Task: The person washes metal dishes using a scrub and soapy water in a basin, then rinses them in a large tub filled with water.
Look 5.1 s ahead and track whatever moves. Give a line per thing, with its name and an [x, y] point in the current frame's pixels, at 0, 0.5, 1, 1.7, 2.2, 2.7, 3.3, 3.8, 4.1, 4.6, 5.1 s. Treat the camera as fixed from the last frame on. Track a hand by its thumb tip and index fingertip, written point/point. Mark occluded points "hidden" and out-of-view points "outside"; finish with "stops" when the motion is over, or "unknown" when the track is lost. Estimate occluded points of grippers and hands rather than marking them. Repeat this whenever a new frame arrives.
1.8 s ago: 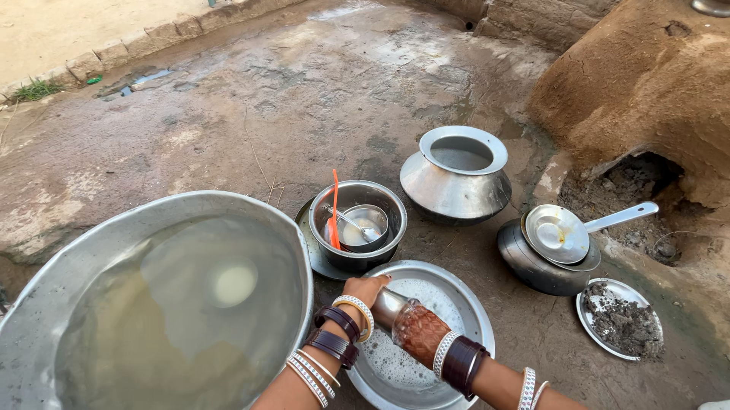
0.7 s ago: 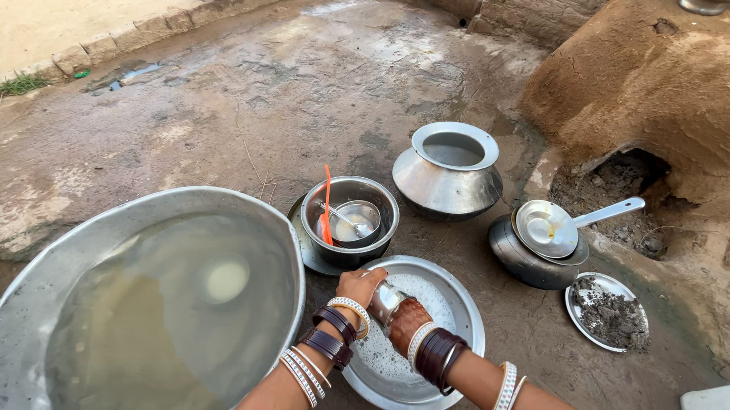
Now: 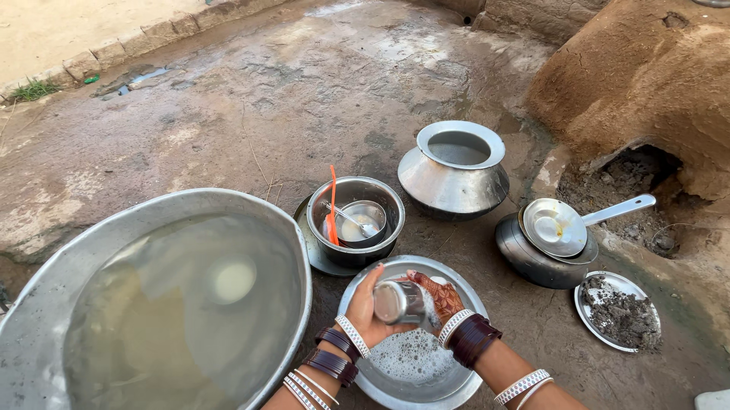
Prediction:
steel tumbler: [399, 302] [419, 329] [386, 279] [328, 212] [335, 212] [338, 214] [232, 244] [234, 264] stops
rounded steel bowl: [359, 223] [359, 223] [359, 223] [359, 223] [359, 223] [359, 223] [359, 223] [359, 223] [359, 223] [354, 208] [347, 209]
left hand: [378, 265]/[407, 278] [417, 291]/[413, 302] [371, 261]/[374, 262] [280, 216]/[296, 215] [249, 275]/[255, 276] [307, 196]/[312, 192] [221, 239]/[240, 247] [296, 209]/[308, 211] [300, 207]/[304, 200] [278, 210]/[289, 205] [319, 198]/[328, 194]
right hand: [414, 272]/[401, 282] [433, 288]/[430, 278] [372, 298]/[380, 241] [315, 226]/[329, 182] [321, 201]/[355, 189] [348, 190]/[332, 202] [317, 202]/[310, 212] [343, 204]/[340, 205] [358, 216]/[351, 219] [350, 226]/[352, 229] [370, 201]/[374, 204]

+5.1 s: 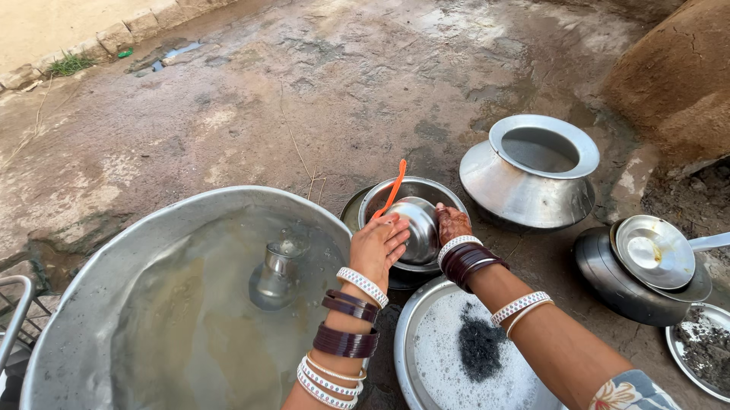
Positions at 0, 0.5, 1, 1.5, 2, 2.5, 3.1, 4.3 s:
rounded steel bowl: [412, 230] [425, 237] [466, 325] [502, 348] [512, 363] [517, 379] [534, 369] [521, 372]
dark scrubbing pad: [480, 346] [480, 346] [482, 363] [472, 333] [475, 333] [483, 335] [474, 342] [484, 336]
left hand: [389, 224]/[398, 218] [407, 236]/[400, 224] [426, 312]/[415, 275] [468, 350]/[458, 304] [459, 326]/[461, 306] [484, 322]/[493, 306] [480, 330]/[478, 306] [481, 316]/[470, 310]
right hand: [432, 216]/[436, 219] [445, 233]/[451, 222] [483, 337]/[482, 329] [480, 360]/[478, 330] [478, 399]/[464, 344] [501, 396]/[471, 355] [482, 396]/[462, 357] [493, 389]/[459, 351]

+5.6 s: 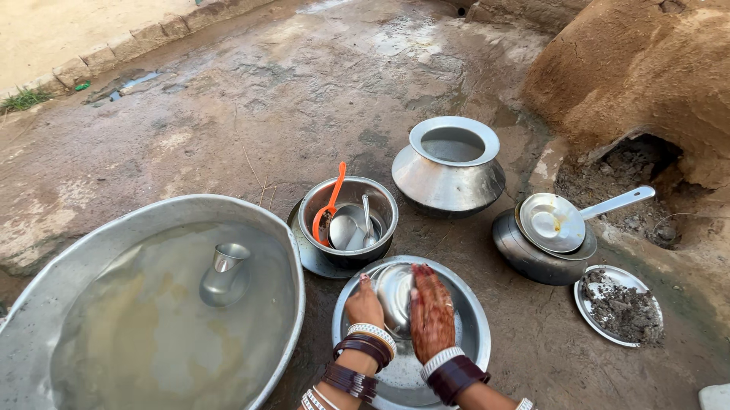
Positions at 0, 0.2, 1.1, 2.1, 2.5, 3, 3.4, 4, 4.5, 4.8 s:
rounded steel bowl: [400, 297] [399, 303] [409, 295] [397, 288] [391, 272] [326, 227] [335, 203] [341, 204] [327, 202] [282, 238]
left hand: [362, 273]/[379, 296] [375, 263]/[385, 285] [363, 264]/[385, 272] [373, 276]/[379, 271] [366, 266]/[377, 273] [249, 271]/[256, 263] [274, 218]/[295, 217] [251, 272]/[260, 271] [286, 195]/[287, 191] [230, 215]/[246, 225]
right hand: [420, 290]/[420, 268] [385, 320]/[383, 281] [436, 260]/[410, 263] [399, 337]/[374, 295] [377, 321]/[363, 288] [342, 203]/[336, 210] [356, 190]/[348, 190] [377, 193]/[369, 194] [371, 188]/[358, 194] [319, 212]/[314, 221]

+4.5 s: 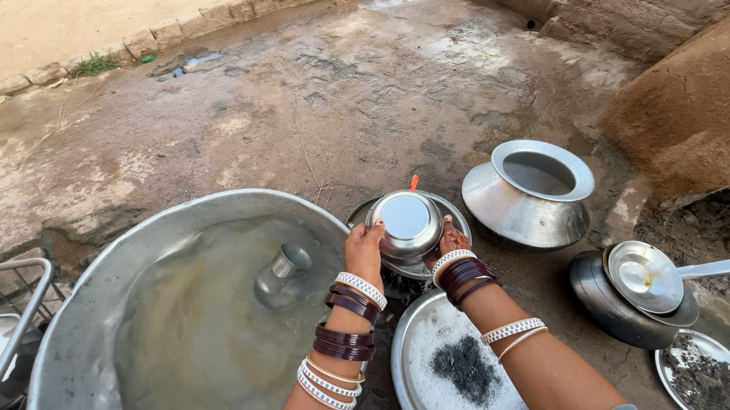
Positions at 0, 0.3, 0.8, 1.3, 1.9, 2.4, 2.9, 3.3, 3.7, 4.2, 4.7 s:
rounded steel bowl: [404, 225] [359, 264] [263, 377] stops
shallow steel bowl: [419, 246] [419, 246] [419, 246] [419, 246] [430, 240] [435, 235] [462, 341] [465, 348] [480, 355] [466, 342] [476, 353]
dark scrubbing pad: [464, 367] [464, 367] [464, 367] [464, 367] [464, 367] [464, 367] [457, 371] [469, 366] [458, 358] [474, 343] [484, 343]
left hand: [377, 222]/[375, 215] [320, 238]/[330, 249] [323, 290]/[326, 287] [371, 234]/[384, 233] [404, 233]/[410, 227] [410, 248]/[407, 239] [441, 339]/[444, 301] [451, 347]/[450, 323] [471, 342]/[487, 334] [439, 330]/[455, 306] [459, 328]/[467, 312]
right hand: [453, 218]/[438, 221] [398, 238]/[389, 245] [409, 245]/[400, 250] [424, 236]/[418, 236] [413, 237]/[407, 244] [466, 232]/[461, 237] [475, 396]/[477, 368] [483, 394]/[478, 367] [481, 400]/[460, 370] [482, 388]/[462, 367] [490, 409]/[470, 380]

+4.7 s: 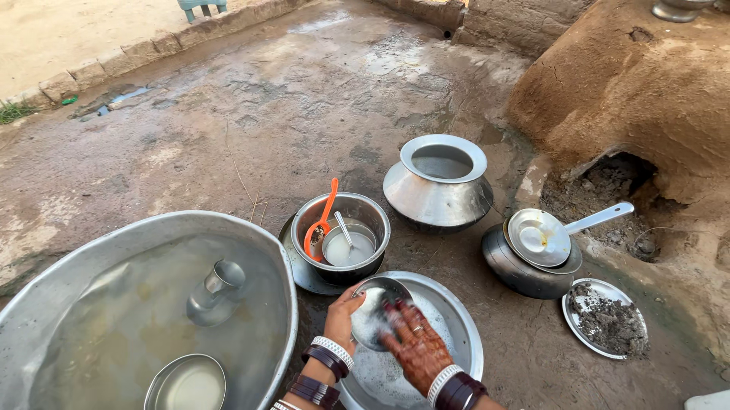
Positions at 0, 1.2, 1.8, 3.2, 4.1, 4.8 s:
dark scrubbing pad: [394, 306] hidden [426, 342] stops
left hand: [363, 294]/[372, 280] [352, 288]/[367, 303] [357, 289]/[362, 303] [321, 270]/[361, 297] [359, 270]/[363, 292] [373, 286]/[376, 284]
right hand: [396, 359]/[379, 339] [411, 295]/[420, 299] [372, 354]/[376, 321] [404, 283]/[377, 304] [400, 285]/[391, 299] [374, 329]/[361, 304]

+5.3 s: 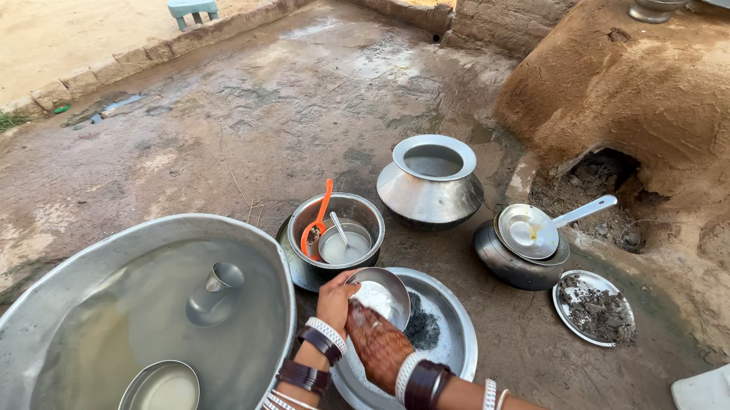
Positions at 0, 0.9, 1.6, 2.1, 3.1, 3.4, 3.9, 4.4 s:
shallow steel bowl: [376, 301] [357, 299] [363, 295] [360, 298] [370, 297] [357, 308] [376, 315] [365, 313]
left hand: [357, 287]/[366, 272] [334, 292]/[333, 275] [339, 289]/[339, 274] [336, 289]/[336, 278] [351, 289]/[355, 276] [335, 277]/[371, 291] [351, 281]/[365, 294] [316, 268]/[340, 287]
right hand: [371, 347]/[353, 306] [378, 342]/[360, 334] [359, 337]/[352, 331] [382, 332]/[372, 322] [385, 328]/[377, 287] [365, 332]/[367, 327] [381, 285]/[389, 271] [366, 273]/[379, 276]

